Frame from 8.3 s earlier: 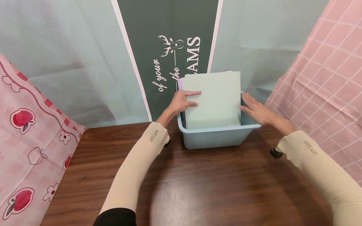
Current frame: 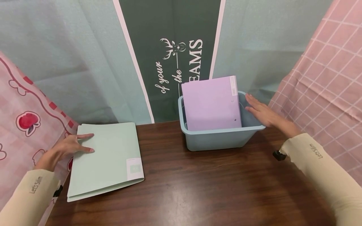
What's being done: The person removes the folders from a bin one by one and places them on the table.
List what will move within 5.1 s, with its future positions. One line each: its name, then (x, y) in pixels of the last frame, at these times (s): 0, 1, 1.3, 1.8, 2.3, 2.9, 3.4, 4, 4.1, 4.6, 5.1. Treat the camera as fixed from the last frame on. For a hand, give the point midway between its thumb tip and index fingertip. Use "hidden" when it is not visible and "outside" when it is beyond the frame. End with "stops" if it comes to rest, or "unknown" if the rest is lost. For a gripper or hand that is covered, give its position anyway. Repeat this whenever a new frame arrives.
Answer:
mint green folder: (106, 159) (97, 161) (98, 160) (103, 160) stops
left hand: (93, 143) (87, 144) (89, 144) (91, 147) (92, 144) (100, 128) (113, 115) (127, 107) (129, 105) (140, 99) (154, 94)

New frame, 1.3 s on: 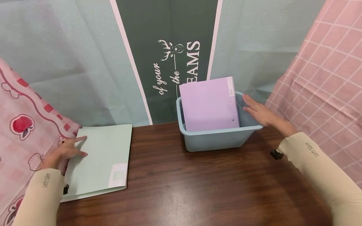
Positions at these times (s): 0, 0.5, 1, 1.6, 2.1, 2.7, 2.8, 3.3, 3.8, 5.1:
left hand: (86, 147) (89, 149) (89, 147) (97, 130) (111, 117) (125, 108) (128, 107) (138, 101) (152, 95) (180, 89)

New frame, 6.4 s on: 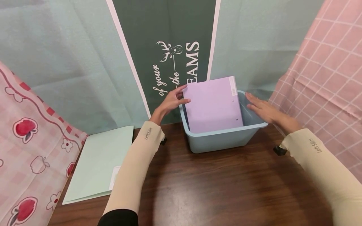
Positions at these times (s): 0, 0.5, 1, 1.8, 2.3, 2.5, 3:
lilac folder: (213, 106) (214, 106) (217, 105) (217, 104) (213, 102) (212, 101) (208, 96)
left hand: (192, 92) (197, 92) (207, 96) (207, 101) (203, 97) (202, 96) (196, 93)

